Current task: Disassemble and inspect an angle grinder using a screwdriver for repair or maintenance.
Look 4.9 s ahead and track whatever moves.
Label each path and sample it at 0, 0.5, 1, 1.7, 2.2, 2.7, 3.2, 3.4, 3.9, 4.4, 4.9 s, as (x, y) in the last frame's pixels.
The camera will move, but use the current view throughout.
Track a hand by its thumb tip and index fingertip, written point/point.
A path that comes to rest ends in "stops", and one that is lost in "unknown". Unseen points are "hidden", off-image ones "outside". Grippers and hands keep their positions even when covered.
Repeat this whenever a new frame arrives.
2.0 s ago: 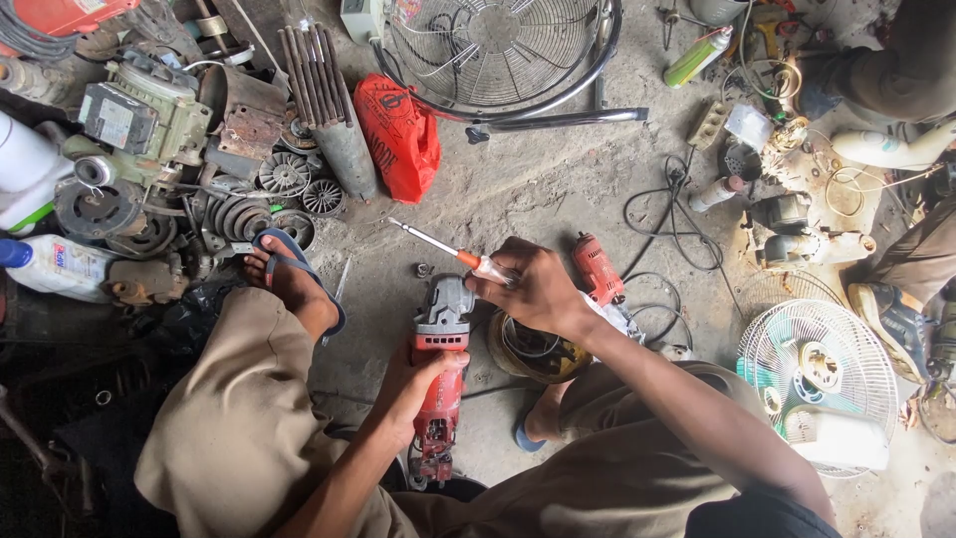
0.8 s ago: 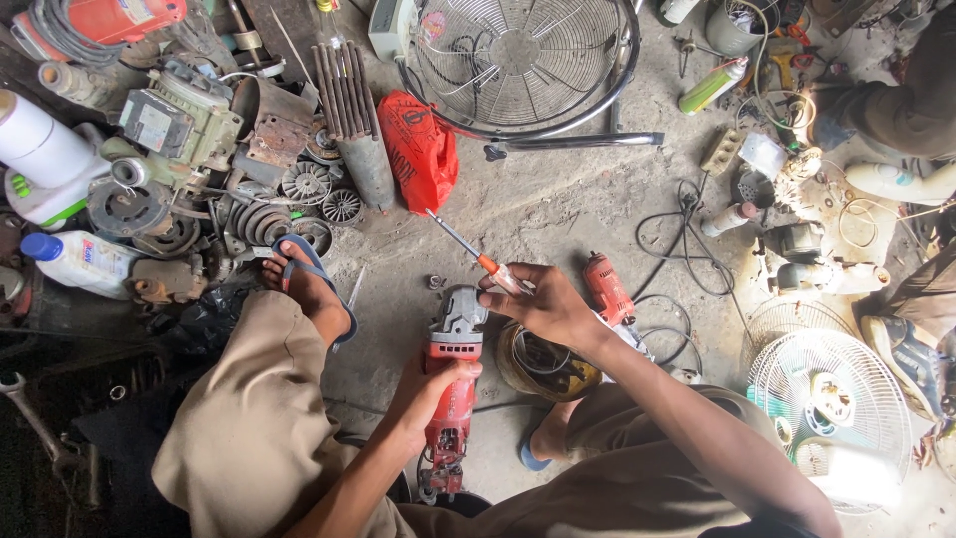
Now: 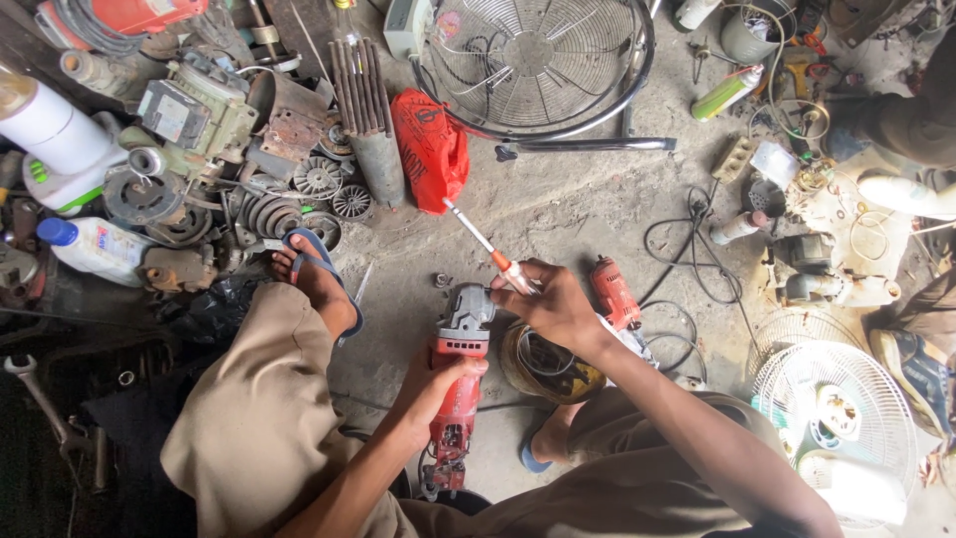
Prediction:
red angle grinder with grey metal head: (457, 383) (456, 381) (457, 381) (448, 375) (396, 359) (380, 347) (385, 351) (395, 363) (428, 393) (418, 377) (417, 375)
screwdriver with clear and orange handle: (497, 259) (496, 259) (496, 259) (505, 247) (486, 259) (472, 284) (487, 268) (489, 223) (529, 295) (537, 332) (535, 333)
left hand: (483, 368)/(477, 353) (480, 368)/(468, 348) (489, 366)/(470, 352) (474, 361)/(463, 351) (395, 347)/(415, 333) (373, 345)/(396, 312) (377, 338)/(403, 315) (372, 342)/(415, 306) (426, 385)/(440, 323) (434, 378)/(422, 322) (433, 381)/(426, 314)
right hand: (492, 295)/(493, 292) (492, 294)/(494, 291) (489, 298)/(493, 291) (486, 283)/(492, 284) (473, 271)/(476, 284) (464, 288)/(464, 301) (472, 281)/(475, 281) (482, 242)/(494, 232) (561, 319)/(557, 287) (571, 355)/(564, 321) (566, 354)/(560, 323)

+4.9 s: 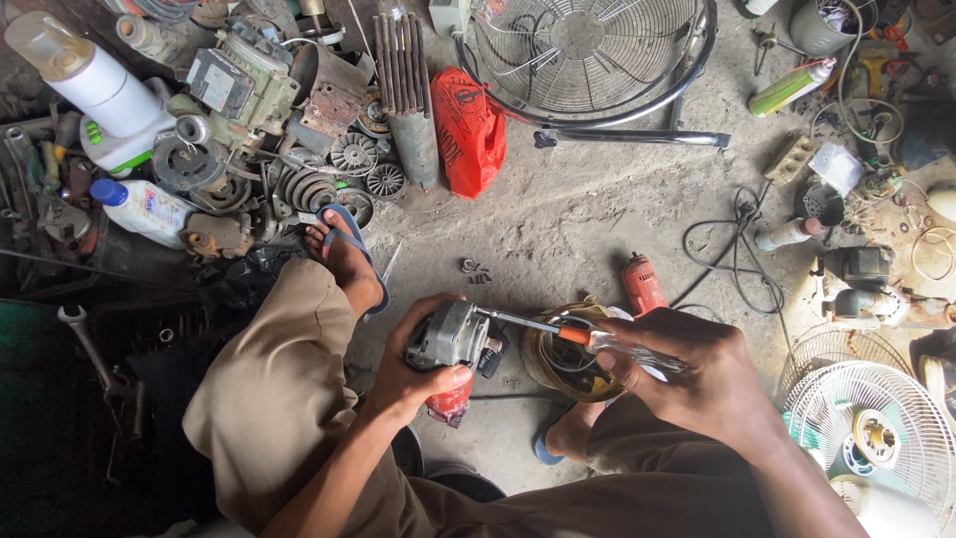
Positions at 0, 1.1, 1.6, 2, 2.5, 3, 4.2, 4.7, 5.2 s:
red angle grinder with grey metal head: (448, 365) (445, 361) (455, 363) (456, 385) stops
screwdriver with clear and orange handle: (574, 335) (566, 341) (567, 335) (564, 332) (560, 332) stops
left hand: (464, 372)/(461, 303) (467, 382)/(470, 314) (477, 378)/(470, 310) (444, 323)/(461, 310) (447, 320)/(466, 313) (446, 320)/(466, 315) (450, 325)/(470, 324) stops
right hand: (606, 359)/(601, 327) (605, 364)/(559, 343) (649, 325)/(633, 313) (605, 334)/(595, 334) (612, 333)/(616, 366) (620, 324)/(620, 360) (610, 329)/(600, 302) (613, 344)/(604, 310) (607, 340)/(603, 307)

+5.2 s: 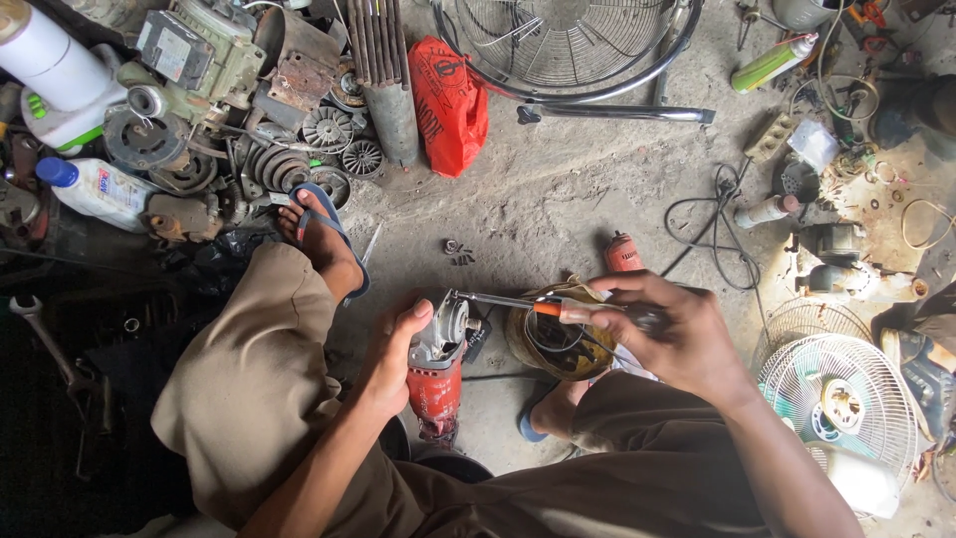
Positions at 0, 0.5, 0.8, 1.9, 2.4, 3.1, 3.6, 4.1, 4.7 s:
right hand: (596, 324)/(593, 290) (597, 328)/(593, 289) (605, 314)/(584, 283) (607, 304)/(591, 279) (600, 320)/(597, 285) (606, 309)/(583, 300) (610, 302)/(582, 296) (612, 306)/(589, 296) (592, 320)/(575, 308)

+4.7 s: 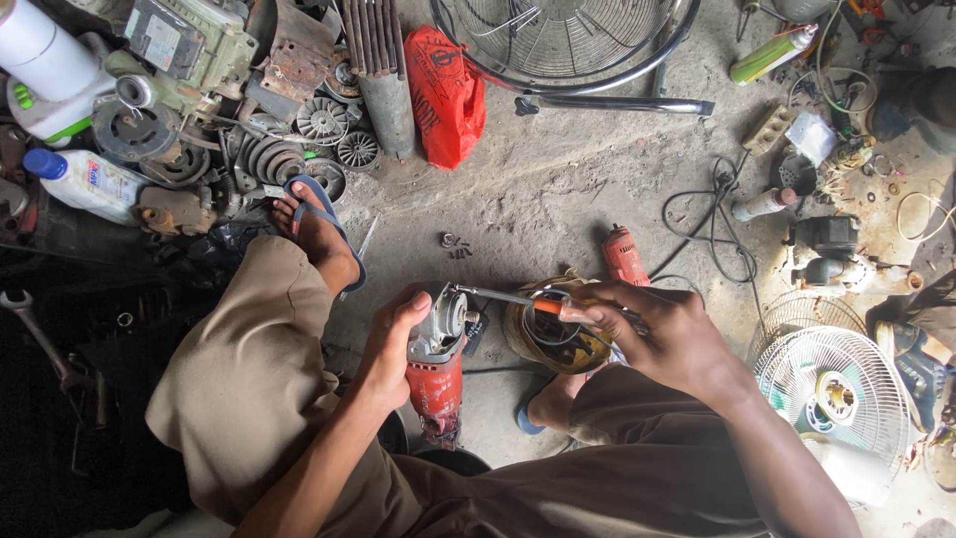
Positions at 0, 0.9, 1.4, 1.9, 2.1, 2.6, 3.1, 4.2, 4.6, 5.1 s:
red angle grinder with grey metal head: (438, 369) (444, 358) (470, 344) stops
screwdriver with clear and orange handle: (547, 306) (586, 279) (509, 277) (510, 275) (511, 273) (510, 274) (510, 277) (507, 264) stops
left hand: (430, 306)/(450, 301) (471, 346)/(462, 301) (513, 368)/(495, 317) (506, 359)/(489, 313) (511, 364)/(493, 317) (505, 356)/(485, 308) stops
right hand: (593, 313)/(576, 300) (576, 314)/(569, 300) (509, 327)/(538, 342) (504, 310)/(515, 334) (509, 324)/(516, 335) (507, 322)/(514, 330) (504, 315)/(513, 330) (507, 324)/(506, 324) (504, 316)/(508, 324) (503, 315)/(508, 320)

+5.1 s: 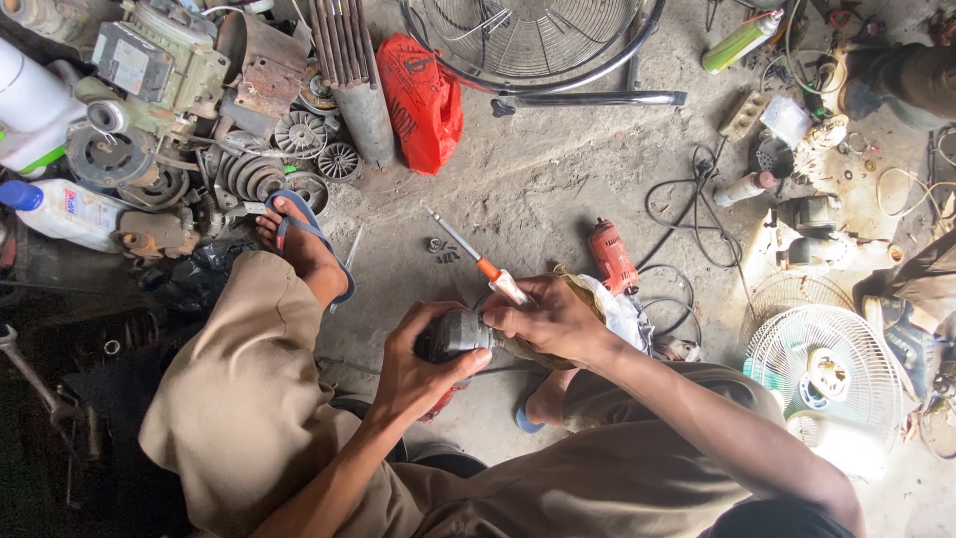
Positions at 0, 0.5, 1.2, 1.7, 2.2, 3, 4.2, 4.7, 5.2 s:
red angle grinder with grey metal head: (451, 345) (452, 344) (453, 345) (453, 344) (452, 344) (451, 343) (444, 338) (368, 363) (357, 371)
screwdriver with clear and orange handle: (487, 267) (490, 265) (489, 265) (488, 266) (484, 266) (480, 274) (490, 263) (478, 237) (460, 231)
left hand: (487, 358)/(466, 311) (488, 355)/(466, 310) (488, 353)/(464, 306) (490, 354)/(465, 307) (488, 353)/(463, 306) (485, 351)/(461, 306) (477, 341)/(452, 299) (319, 285)/(343, 288) (300, 329)/(334, 307)
right hand: (485, 315)/(490, 320) (479, 318)/(486, 321) (479, 317)/(492, 323) (478, 320)/(489, 321) (475, 315)/(486, 320) (481, 312)/(494, 328) (482, 299)/(495, 326) (472, 252)/(475, 261) (457, 242)/(462, 256)

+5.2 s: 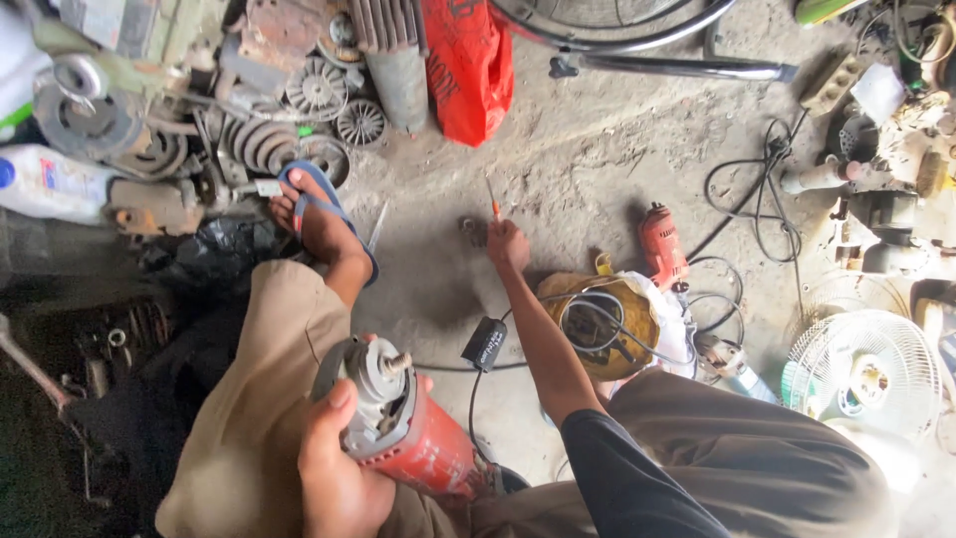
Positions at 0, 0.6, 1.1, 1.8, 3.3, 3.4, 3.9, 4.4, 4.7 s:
red angle grinder with grey metal head: (409, 438) (472, 432) (529, 444) (533, 449) (504, 435) (504, 431) (505, 425) (520, 469) (520, 417)
screwdriver with clear and orange handle: (496, 209) (555, 205) (640, 302) (625, 287) (607, 383) (642, 398) (649, 322) (587, 404) (600, 394)
left hand: (343, 392)/(377, 348) (438, 338)/(451, 348) (546, 344)/(536, 321) (537, 349)/(538, 331) (516, 327)/(491, 311) (514, 329)/(490, 311) (452, 328)/(501, 327) (417, 397)/(520, 387) (430, 368)/(533, 327)
right hand: (491, 223)/(496, 238) (529, 234)/(543, 255) (568, 394)/(617, 363) (551, 394)/(608, 363) (562, 391)/(569, 386) (581, 398)/(582, 390) (624, 354)/(612, 390) (550, 499)/(581, 459) (548, 460)/(585, 447)

